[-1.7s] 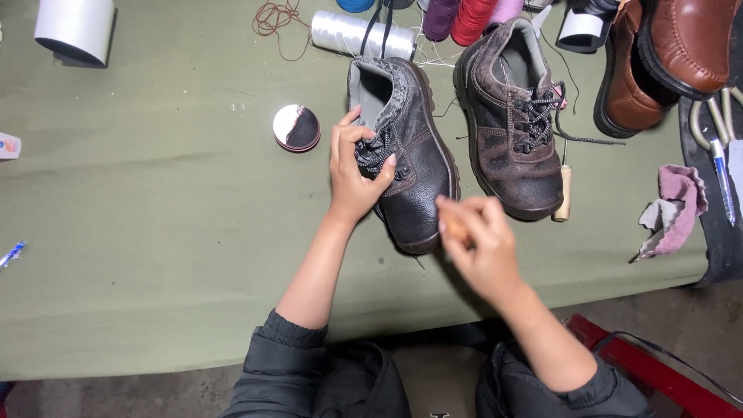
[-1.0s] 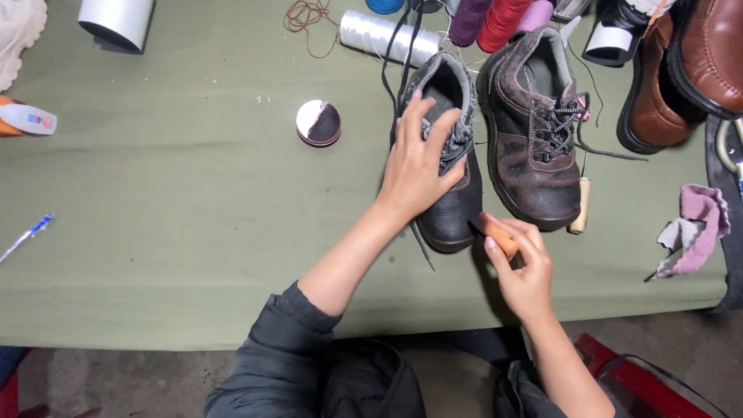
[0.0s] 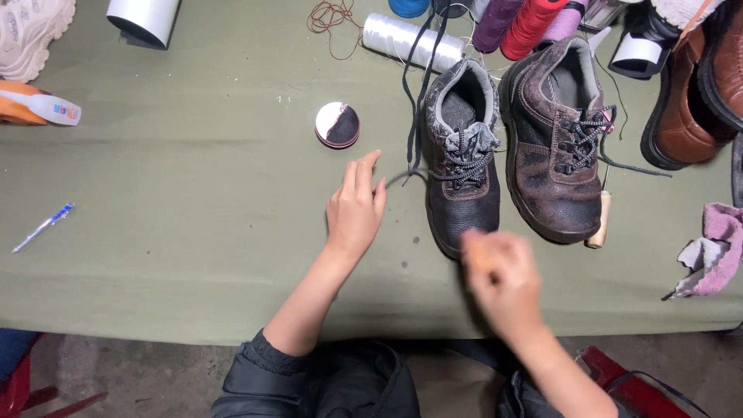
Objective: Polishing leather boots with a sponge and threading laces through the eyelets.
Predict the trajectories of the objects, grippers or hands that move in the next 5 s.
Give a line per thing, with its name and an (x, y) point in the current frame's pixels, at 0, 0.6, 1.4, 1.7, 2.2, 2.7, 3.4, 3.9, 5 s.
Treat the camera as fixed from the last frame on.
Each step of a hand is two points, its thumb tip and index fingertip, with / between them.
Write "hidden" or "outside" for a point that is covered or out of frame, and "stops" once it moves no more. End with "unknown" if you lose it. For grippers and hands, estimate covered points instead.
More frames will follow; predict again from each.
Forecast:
orange polishing sponge: (478, 253) (493, 251) (492, 251) (514, 245) (452, 232) (437, 232) (449, 225) (543, 250) (521, 221)
round shoe polish tin: (337, 124) (337, 124) (336, 126) (350, 161) (423, 216) (415, 216) (419, 220) (303, 128) (298, 124)
left hand: (378, 182)/(378, 157) (324, 153)/(313, 166) (356, 146)/(300, 98) (371, 174)/(311, 142) (434, 228)/(400, 200) (423, 223)/(394, 202) (428, 234)/(398, 203) (327, 148)/(261, 112) (484, 158)/(471, 126)
right hand: (470, 256)/(471, 249) (485, 250)/(486, 260) (480, 263)/(486, 236) (513, 254)/(513, 230) (444, 246)/(438, 224) (431, 248)/(421, 231) (447, 242)/(434, 231) (547, 253)/(540, 232) (520, 236)/(523, 215)

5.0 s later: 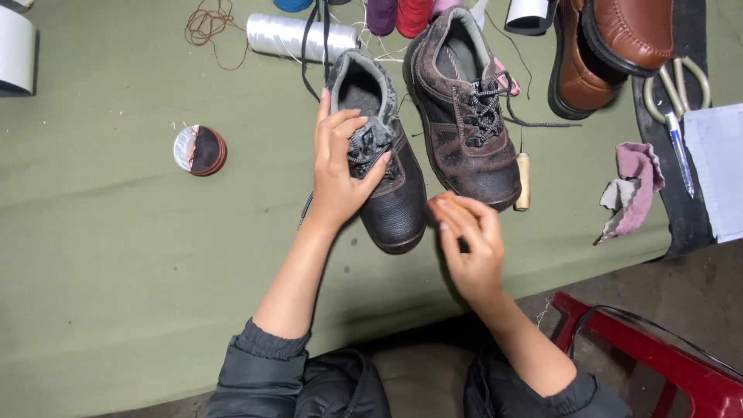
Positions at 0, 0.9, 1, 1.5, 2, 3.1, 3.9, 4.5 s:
black leather work shoe: (377, 152) (363, 159) (361, 160) (352, 162) stops
orange polishing sponge: (442, 207) (426, 224) (421, 230) (414, 211) (415, 198) (404, 164) (419, 194) (415, 188)
left hand: (391, 151)/(367, 123) (358, 160)/(324, 130) (353, 161)/(319, 133) (340, 164)/(304, 132) (341, 165)/(307, 138) stops
right hand: (445, 221)/(442, 201) (418, 236)/(412, 222) (413, 247)/(407, 232) (405, 226)/(397, 212) (404, 210)/(395, 197) (393, 174)/(384, 164) (415, 210)/(406, 198) (413, 203)/(402, 192)

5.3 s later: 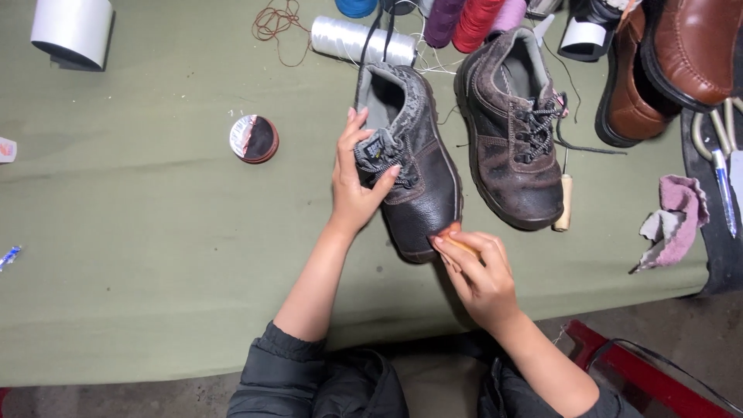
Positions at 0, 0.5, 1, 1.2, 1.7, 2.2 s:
black leather work shoe: (409, 163) (414, 164) (414, 162) (415, 162) (416, 162) (428, 163)
orange polishing sponge: (452, 238) (466, 228) (467, 219) (438, 239) (453, 207) (505, 222)
left hand: (401, 167)/(372, 134) (410, 166)/(381, 135) (414, 166)/(388, 134) (415, 166)/(389, 134) (416, 166)/(394, 133) (440, 166)/(420, 132)
right hand: (443, 253)/(436, 242) (458, 242)/(451, 231) (466, 235)/(462, 219) (436, 257)/(428, 245) (449, 225)/(444, 210) (504, 232)/(502, 218)

